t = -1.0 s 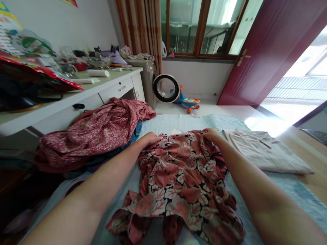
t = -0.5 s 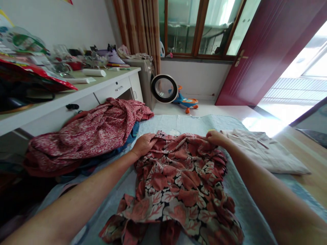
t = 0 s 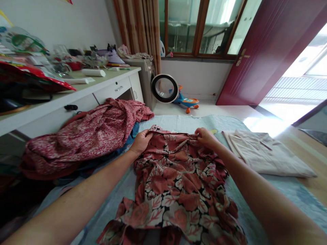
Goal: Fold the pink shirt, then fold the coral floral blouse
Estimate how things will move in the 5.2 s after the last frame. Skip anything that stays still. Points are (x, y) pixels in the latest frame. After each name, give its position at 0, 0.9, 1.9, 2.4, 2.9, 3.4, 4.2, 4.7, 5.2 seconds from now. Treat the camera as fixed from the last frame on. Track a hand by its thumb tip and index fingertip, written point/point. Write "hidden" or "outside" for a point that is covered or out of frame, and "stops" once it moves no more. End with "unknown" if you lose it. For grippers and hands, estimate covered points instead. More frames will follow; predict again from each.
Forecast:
coral floral blouse: (179, 180) (178, 184) (179, 180) (179, 175) (179, 173) (178, 171) (180, 161) stops
left hand: (154, 133)/(156, 133) (150, 149)/(154, 146) (158, 137)/(162, 135) (167, 132)/(166, 133) (171, 123)/(169, 122) (163, 133)/(169, 127) (166, 120)/(171, 115) (160, 125)/(158, 117) (160, 141)/(157, 141)
right hand: (199, 138)/(195, 137) (196, 149)/(197, 150) (194, 140)/(196, 143) (195, 130)/(193, 131) (193, 126)/(191, 127) (194, 129)/(192, 127) (192, 120)/(189, 117) (198, 127)/(198, 121) (211, 147)/(211, 149)

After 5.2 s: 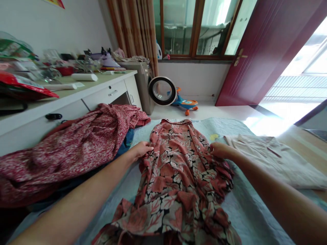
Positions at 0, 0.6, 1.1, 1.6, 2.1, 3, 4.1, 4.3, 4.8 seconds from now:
coral floral blouse: (179, 171) (178, 171) (177, 173) (178, 172) (178, 171) (180, 174) (178, 173) (179, 173) (178, 181)
left hand: (156, 149)/(153, 150) (140, 139)/(142, 140) (151, 149)/(150, 142) (139, 139)/(139, 133) unknown
right hand: (212, 155)/(212, 157) (217, 139)/(218, 137) (220, 147)/(219, 147) (223, 147)/(228, 136) (228, 162)/(225, 163) (222, 163)/(217, 159) (214, 225)/(202, 197) (221, 227)/(208, 216) (232, 238)/(227, 231)

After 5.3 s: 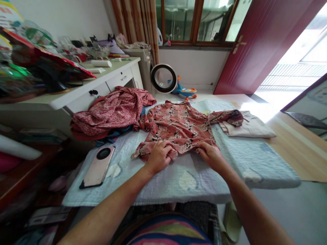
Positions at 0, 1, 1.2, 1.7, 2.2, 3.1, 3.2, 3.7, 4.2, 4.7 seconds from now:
left hand: (170, 154)/(173, 154) (175, 150)/(173, 148) (181, 173)/(180, 174) (164, 149)/(167, 146) (165, 118)/(167, 111) (152, 141)/(154, 135) (147, 142)/(148, 136) (167, 168)/(171, 164) (172, 175)/(175, 174) (185, 179)/(186, 178)
right hand: (198, 149)/(196, 150) (191, 157)/(187, 151) (188, 157)/(185, 150) (191, 151)/(188, 152) (196, 120)/(194, 117) (194, 151)/(194, 152) (199, 152)/(198, 154) (188, 169)/(186, 167) (187, 174)/(184, 174) (192, 163)/(188, 162)

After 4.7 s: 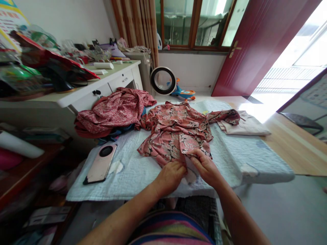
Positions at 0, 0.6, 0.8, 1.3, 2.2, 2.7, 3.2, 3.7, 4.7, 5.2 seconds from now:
left hand: (185, 174)/(186, 173) (187, 182)/(188, 182) (184, 184)/(185, 183) (175, 178)/(184, 176) (156, 152)/(158, 146) (144, 148)/(144, 141) (131, 161)/(135, 157) (167, 177)/(170, 175) (181, 189)/(183, 188) (155, 157)/(155, 154)
right hand: (192, 158)/(188, 157) (189, 163)/(186, 166) (187, 170)/(183, 172) (192, 177)/(186, 173) (210, 150)/(209, 149) (216, 151)/(217, 153) (236, 161)/(231, 158) (189, 183)/(187, 182) (187, 183)/(184, 187) (186, 185)/(182, 189)

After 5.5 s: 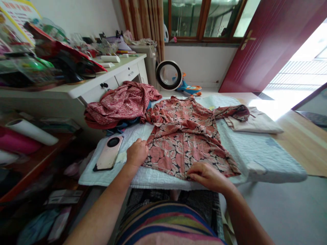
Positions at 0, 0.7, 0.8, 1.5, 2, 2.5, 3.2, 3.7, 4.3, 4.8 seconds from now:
left hand: (146, 145)/(146, 147) (148, 143)/(150, 138) (154, 140)/(158, 134) (159, 131)/(161, 132) (156, 139)/(160, 132) (153, 143)/(155, 144) (155, 157)/(153, 159) (150, 145)/(153, 136) (158, 120)/(151, 111) (146, 117)/(147, 115)
right hand: (190, 174)/(186, 178) (201, 147)/(197, 147) (208, 142)/(205, 142) (205, 141)/(202, 139) (219, 139)/(219, 140) (237, 153)/(233, 152) (238, 160)/(230, 152) (226, 157)/(224, 156) (196, 143)/(194, 144) (192, 145)/(189, 144)

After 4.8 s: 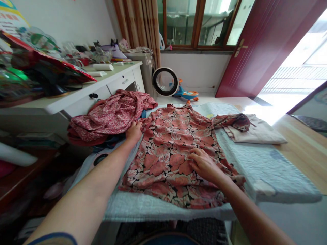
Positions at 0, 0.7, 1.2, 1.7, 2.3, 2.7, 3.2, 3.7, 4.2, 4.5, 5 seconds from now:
left hand: (140, 129)/(142, 125) (157, 125)/(150, 117) (150, 119)/(147, 120) (153, 124)/(155, 116) (137, 158)/(137, 155) (133, 156)/(134, 155) (140, 166)/(143, 158) (165, 183)/(165, 187) (168, 156)/(168, 158) (174, 185)/(176, 185) (173, 187)/(181, 176)
right hand: (191, 161)/(187, 160) (212, 129)/(212, 126) (208, 125)/(205, 125) (209, 129)/(210, 119) (215, 155)/(218, 153) (220, 161)/(220, 150) (221, 171)/(222, 157) (238, 177)/(235, 166) (201, 171)/(198, 172) (190, 190)/(191, 187) (191, 183)/(190, 187)

